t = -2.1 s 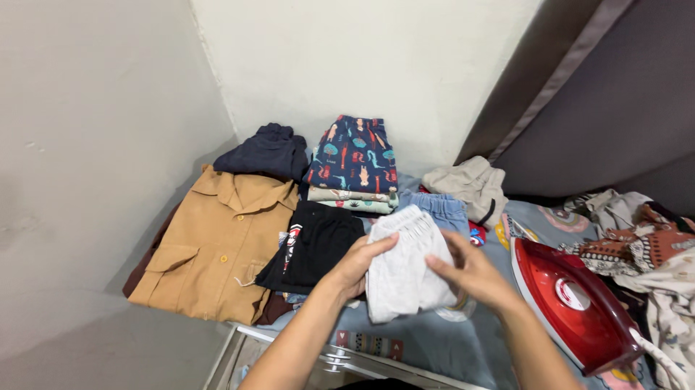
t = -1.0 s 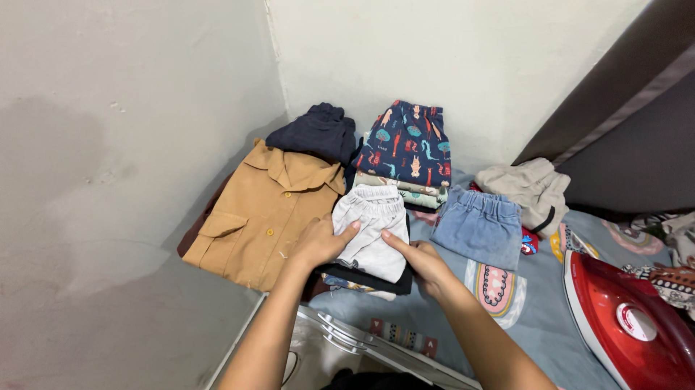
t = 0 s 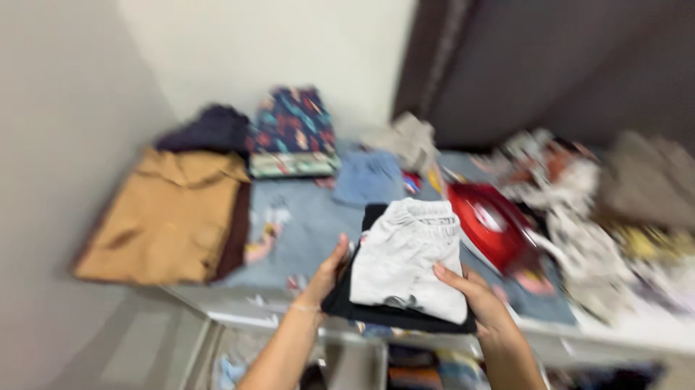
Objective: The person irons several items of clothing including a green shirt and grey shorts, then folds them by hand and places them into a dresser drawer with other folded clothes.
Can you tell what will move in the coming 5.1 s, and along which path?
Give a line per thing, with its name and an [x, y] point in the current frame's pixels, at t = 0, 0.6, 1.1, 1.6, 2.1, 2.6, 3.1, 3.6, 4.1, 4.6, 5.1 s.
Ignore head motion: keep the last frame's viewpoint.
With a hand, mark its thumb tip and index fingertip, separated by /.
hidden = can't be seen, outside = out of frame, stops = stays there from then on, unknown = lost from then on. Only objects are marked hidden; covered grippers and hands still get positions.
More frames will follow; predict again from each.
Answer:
light grey printed shorts: [410, 260] outside outside hidden hidden hidden outside outside outside [484, 382] [505, 366]
black shorts with red crest: [393, 311] outside outside hidden hidden hidden outside outside outside outside outside
stack of folded black, blue and cream clothes: [391, 324] outside outside outside outside outside outside outside outside outside outside
left hand: [348, 239]/[389, 251] outside/[529, 385] outside outside outside outside outside outside/[491, 388] outside outside outside
right hand: [438, 268]/[426, 263] outside outside outside outside outside outside outside outside outside/[485, 386] [520, 372]/[517, 369]

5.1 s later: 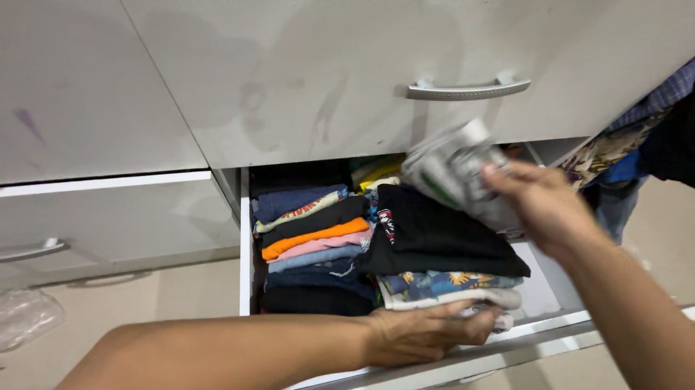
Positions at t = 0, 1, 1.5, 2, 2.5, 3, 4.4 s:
light grey printed shorts: [456, 173] [544, 277] stops
black shorts with red crest: [440, 230] [418, 215] [579, 265] [549, 248] stops
stack of folded black, blue and cream clothes: [447, 280] [429, 268] [430, 255] [412, 259] [418, 248] [521, 189] [414, 333]
left hand: [439, 336]/[471, 312] [428, 336]/[455, 316] [431, 331]/[458, 312] [428, 346]/[477, 347] [402, 321]/[421, 293] [413, 325]/[454, 324] [402, 304]/[436, 292]
right hand: [487, 171]/[477, 175] [445, 237]/[434, 215] [590, 228]/[579, 211] [427, 316]/[408, 243] [447, 313]/[414, 231] [536, 223]/[535, 214] [443, 349]/[407, 325]

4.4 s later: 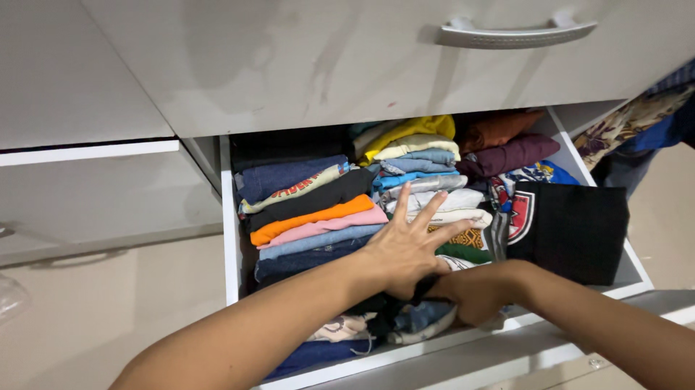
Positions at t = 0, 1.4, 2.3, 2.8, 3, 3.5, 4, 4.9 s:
light grey printed shorts: [561, 259] [561, 259] [561, 259] [542, 250] [550, 234] [584, 236] [610, 247] [644, 251]
black shorts with red crest: [565, 231] [556, 239] [658, 151] [646, 159] [661, 143] [643, 201] [609, 198] [630, 238]
stack of folded black, blue and cream clothes: [418, 316] [448, 299] stops
bright blue cartoon-print garment: [534, 175] [534, 175] [574, 180] [622, 170] [622, 170] [622, 170] [602, 164] [585, 173]
left hand: [408, 290]/[445, 277] [500, 265]/[497, 228] [493, 217]/[488, 209] [506, 238]/[474, 218] [508, 217]/[502, 208] [535, 225]/[516, 214] [506, 185]/[527, 159] [510, 197]/[508, 182]
right hand: [453, 337]/[413, 311] [553, 237]/[567, 187] [639, 144]/[661, 124] [627, 153]/[648, 133] [642, 143]/[662, 128] [554, 226]/[536, 195] [565, 250]/[524, 221] [524, 237]/[539, 218]

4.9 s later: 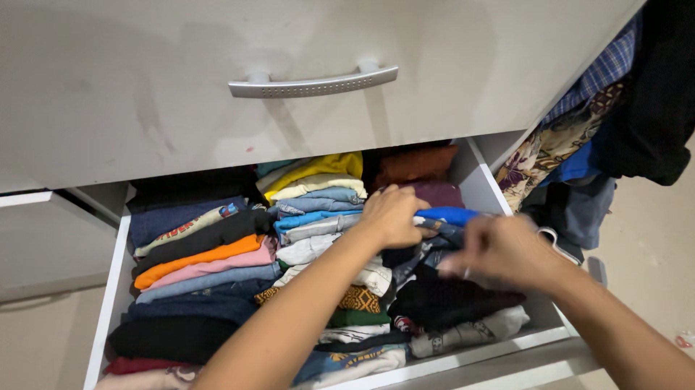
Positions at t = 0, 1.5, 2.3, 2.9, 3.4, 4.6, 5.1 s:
bright blue cartoon-print garment: [443, 222] [455, 279] [468, 287] [474, 293] [479, 291] [482, 292] [473, 296]
maroon folded garment: [437, 195] [419, 231] [439, 253] [450, 257] [468, 273] [466, 275] [463, 282]
rust and black folded clothes: [416, 166] [416, 166] [416, 166] [405, 197] [422, 236] [447, 248] [447, 261]
left hand: [433, 237]/[433, 220] [404, 312]/[426, 300] [470, 343]/[433, 256] [466, 336]/[452, 269] [468, 340]/[454, 285] [440, 333]/[481, 285] [441, 330]/[468, 291]
right hand: [445, 280]/[468, 258] [447, 226]/[419, 215] [466, 203]/[444, 182] [430, 215]/[409, 177] [466, 260]/[429, 221] [406, 221]/[402, 213] [395, 246]/[395, 232]

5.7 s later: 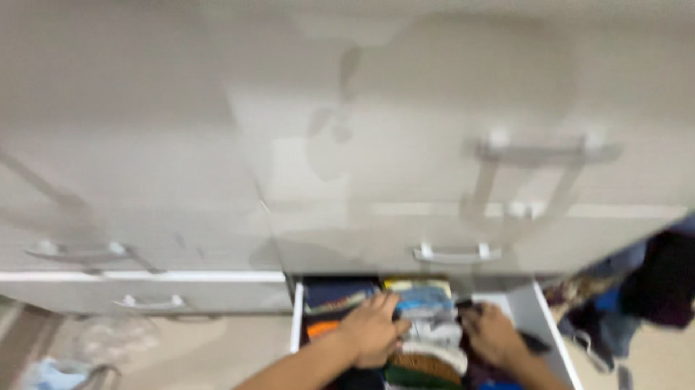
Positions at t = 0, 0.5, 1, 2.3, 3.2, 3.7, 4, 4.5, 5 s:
light blue denim shorts: hidden [201, 88] [201, 88] [149, 24] outside outside stops
left hand: [397, 347]/[405, 324] [373, 385]/[381, 367] unknown
right hand: [467, 323]/[464, 313] [418, 345]/[405, 335] outside outside outside outside outside outside outside

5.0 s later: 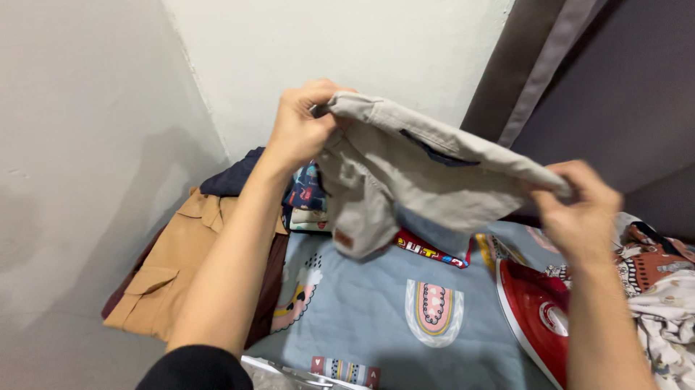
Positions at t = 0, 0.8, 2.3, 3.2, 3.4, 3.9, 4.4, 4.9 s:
beige-grey shorts with black drawstring: [418, 173] [477, 203] [406, 282] [399, 284] [399, 290] [399, 295] [389, 282] [391, 280]
red clothes iron: [540, 320] [540, 320] [489, 358] [440, 315] [499, 337] [492, 333] [428, 330] [417, 328]
left hand: [337, 116]/[356, 101] [398, 165]/[410, 138] [346, 281]/[336, 279] [338, 309]/[330, 312] [335, 309]/[330, 310] [340, 315]/[333, 314] [320, 311]/[311, 314] [319, 311]/[310, 314]
right hand: [530, 183]/[537, 175] [596, 197]/[608, 190] [470, 347]/[489, 328] [409, 299]/[431, 287] [478, 329]/[494, 311] [469, 329]/[486, 311] [398, 320]/[413, 303] [386, 322]/[409, 301]

